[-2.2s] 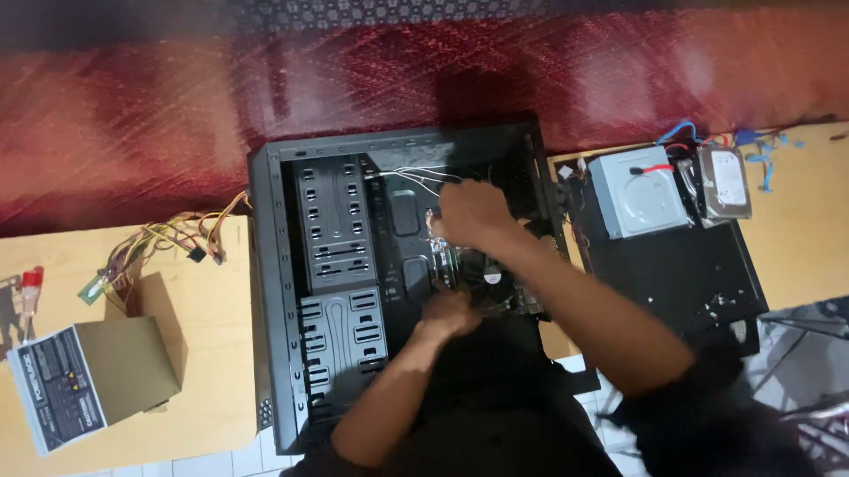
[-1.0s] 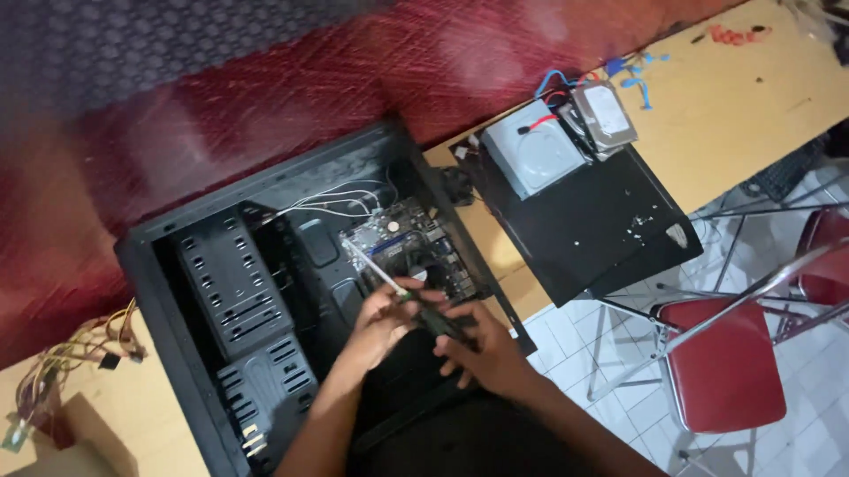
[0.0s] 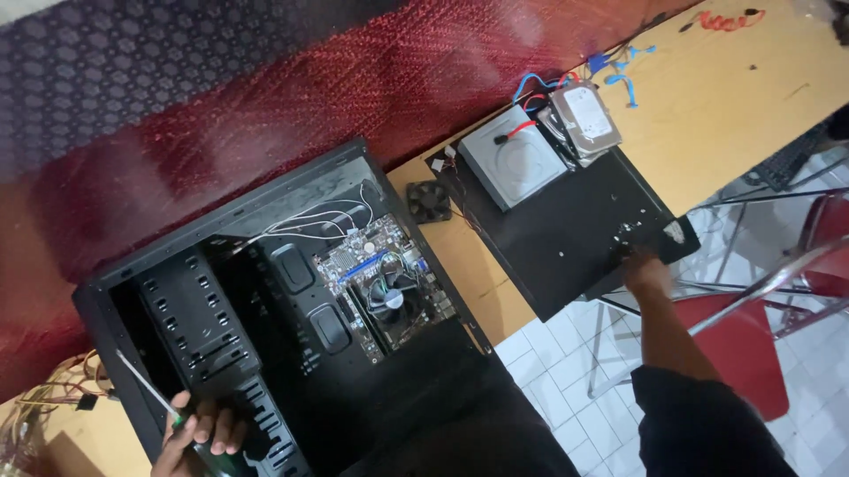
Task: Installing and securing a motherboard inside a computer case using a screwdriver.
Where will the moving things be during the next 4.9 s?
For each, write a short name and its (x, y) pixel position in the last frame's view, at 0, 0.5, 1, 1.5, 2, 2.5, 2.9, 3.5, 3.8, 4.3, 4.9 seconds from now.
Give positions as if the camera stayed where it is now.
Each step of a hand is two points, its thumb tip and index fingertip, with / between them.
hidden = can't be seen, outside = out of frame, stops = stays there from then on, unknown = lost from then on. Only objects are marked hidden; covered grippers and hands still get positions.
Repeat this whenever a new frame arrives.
screwdriver with dark green handle: (182, 420) (181, 418) (192, 424) (363, 412) (306, 434) (419, 402) (429, 410) (424, 406) (417, 392) (426, 382) (451, 348)
small silver screw: hidden hidden hidden hidden hidden (293, 417) (321, 415) (320, 413) (302, 410) (316, 390) (357, 394)
left hand: (193, 424)/(187, 391) (196, 421)/(190, 390) (224, 407)/(177, 391) (383, 441)/(384, 420) (328, 446)/(324, 452) (263, 436)/(268, 421) (310, 419)/(317, 404) (315, 417)/(324, 406) (298, 411)/(310, 410) (308, 392)/(302, 372) (319, 345)/(322, 329)
right hand: (629, 259)/(633, 264) (624, 241)/(621, 241) (521, 307)/(530, 306) (393, 408)/(404, 411) outside/(333, 424) (443, 421)/(431, 394) (454, 427)/(443, 395) (470, 432)/(460, 391) (468, 389)/(462, 368) (463, 386)/(474, 359) (498, 323)/(481, 314)

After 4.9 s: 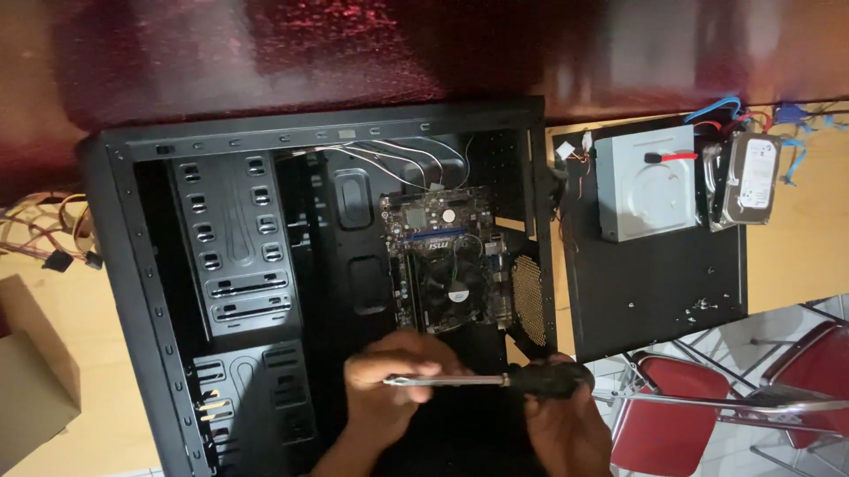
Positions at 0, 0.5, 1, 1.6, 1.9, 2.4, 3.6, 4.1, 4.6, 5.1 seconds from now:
screwdriver with dark green handle: (511, 380) (628, 242) (554, 214) (520, 216) (519, 217) (527, 216) (508, 234) stops
small silver screw: (389, 380) (494, 220) hidden hidden hidden hidden hidden hidden hidden hidden
left hand: (434, 396)/(438, 371) (409, 271)/(366, 256) (416, 273)/(365, 260) (422, 274)/(374, 257) (426, 275)/(379, 255) (429, 274)/(383, 253) (434, 275)/(391, 256) (424, 260)/(384, 253) (426, 263)/(388, 251) (427, 265)/(376, 251)
right hand: (583, 389)/(557, 359) (681, 262)/(748, 239) (561, 228)/(582, 186) (511, 227)/(526, 197) (512, 227)/(530, 198) (514, 222)/(537, 197) (531, 240)/(526, 213) (512, 251)/(540, 236) (523, 254)/(503, 219) (515, 238)/(514, 227)

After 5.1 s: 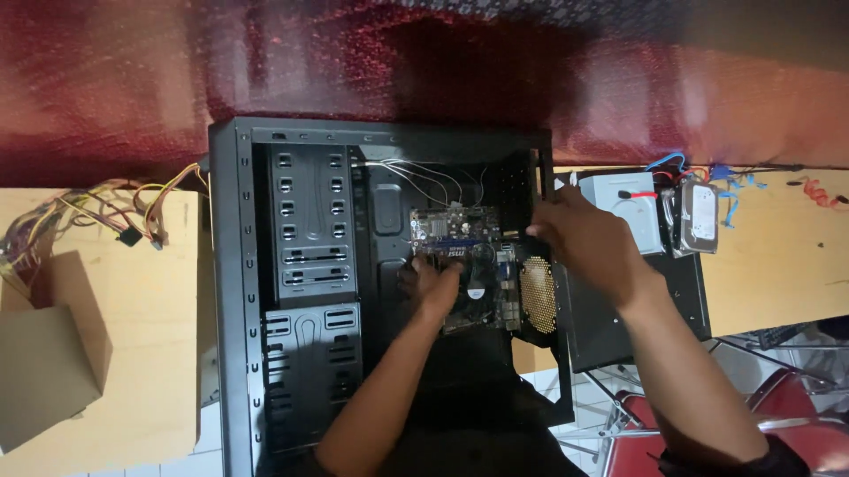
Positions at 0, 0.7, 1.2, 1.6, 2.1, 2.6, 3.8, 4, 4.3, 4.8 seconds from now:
right hand: (538, 228)/(535, 222) (556, 237)/(545, 212) (537, 217)/(561, 213) (552, 229)/(540, 215) (553, 216)/(547, 198) (549, 227)/(538, 211) (564, 224)/(524, 207) (524, 214)/(575, 236) (524, 213)/(536, 203) (533, 202)/(550, 200)

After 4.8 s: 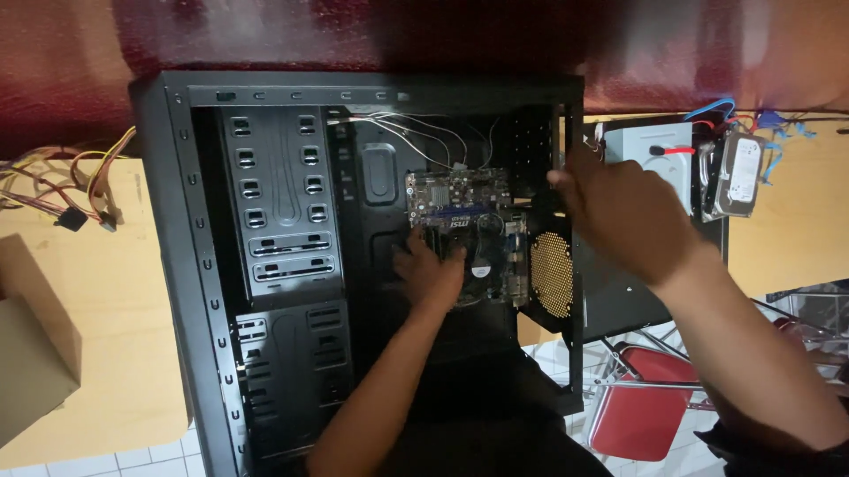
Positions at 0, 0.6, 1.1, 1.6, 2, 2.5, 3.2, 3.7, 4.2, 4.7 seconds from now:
screwdriver with dark green handle: (547, 200) (555, 199) (549, 207) (549, 201) (556, 201) (564, 199) (575, 192) (578, 196) (578, 202) (570, 204)
left hand: (462, 250)/(417, 228) (464, 250)/(421, 227) (464, 252)/(426, 228) (464, 247)/(427, 230) (463, 247)/(427, 232) (534, 198)/(553, 161) (612, 217)/(608, 178) (614, 214)/(620, 181) (612, 224)/(611, 191) (602, 224)/(610, 192)
right hand: (558, 178)/(578, 174) (573, 196)/(575, 165) (580, 228)/(544, 192) (551, 196)/(558, 186) (571, 211)/(563, 179) (544, 197)/(568, 188) (580, 209)/(596, 182) (570, 215)/(589, 184) (567, 210)/(588, 187) (562, 218)/(590, 193)

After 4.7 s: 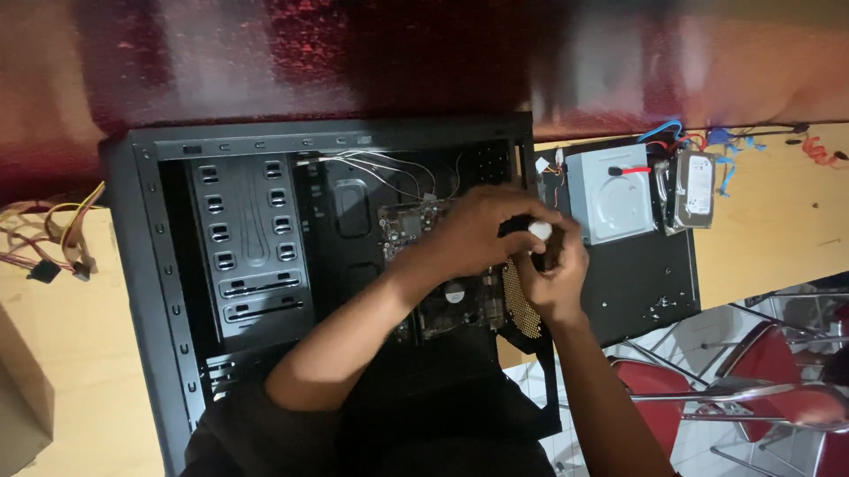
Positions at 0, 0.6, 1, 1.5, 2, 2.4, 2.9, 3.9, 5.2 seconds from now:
screwdriver with dark green handle: (527, 231) (531, 226) (513, 234) (501, 236) (498, 237) (499, 242) (502, 239) (506, 234) (483, 222)
motherboard with CPU fan: (442, 270) (442, 270) (442, 270) (439, 274) (436, 271) (429, 274) stops
left hand: (551, 250)/(557, 220) (551, 246)/(553, 220) (435, 198)/(436, 170) (393, 242)/(403, 217) (392, 263)/(395, 257) (388, 256)/(389, 256) (389, 246)/(386, 238) (396, 251)/(392, 241) (400, 249)/(392, 230)
right hand: (524, 243)/(548, 218) (524, 237)/(548, 218) (520, 243)/(522, 213) (515, 243)/(535, 250) (529, 237)/(529, 232) (506, 257)/(523, 225) (513, 234)/(559, 242) (537, 249)/(561, 236) (519, 254)/(496, 231)

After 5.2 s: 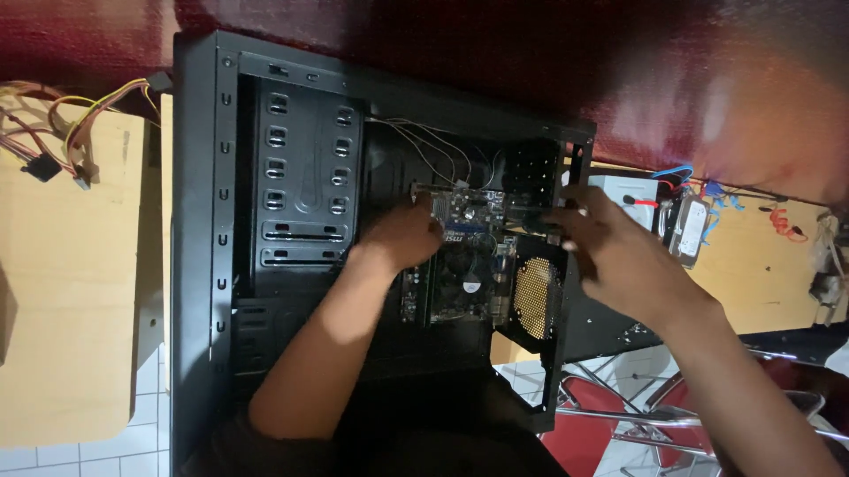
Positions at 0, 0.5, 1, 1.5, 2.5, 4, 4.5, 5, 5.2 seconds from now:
screwdriver with dark green handle: (544, 216) (546, 240) (553, 260) (561, 229) (547, 235) (547, 246) (549, 244) (551, 241) (553, 237)
left hand: (441, 228)/(428, 208) (437, 227)/(428, 204) (442, 227)/(431, 197) (438, 225)/(442, 236) (436, 169)/(434, 185) (448, 162)/(432, 170) (448, 168)/(431, 171) (455, 183)/(432, 180) (453, 167)/(437, 174)
right hand: (574, 253)/(554, 227) (579, 241)/(579, 216) (564, 296)/(563, 261) (572, 229)/(594, 218) (572, 259)/(563, 233) (570, 263)/(582, 246) (562, 265)/(583, 250) (560, 250)/(583, 234) (582, 266)/(573, 236)

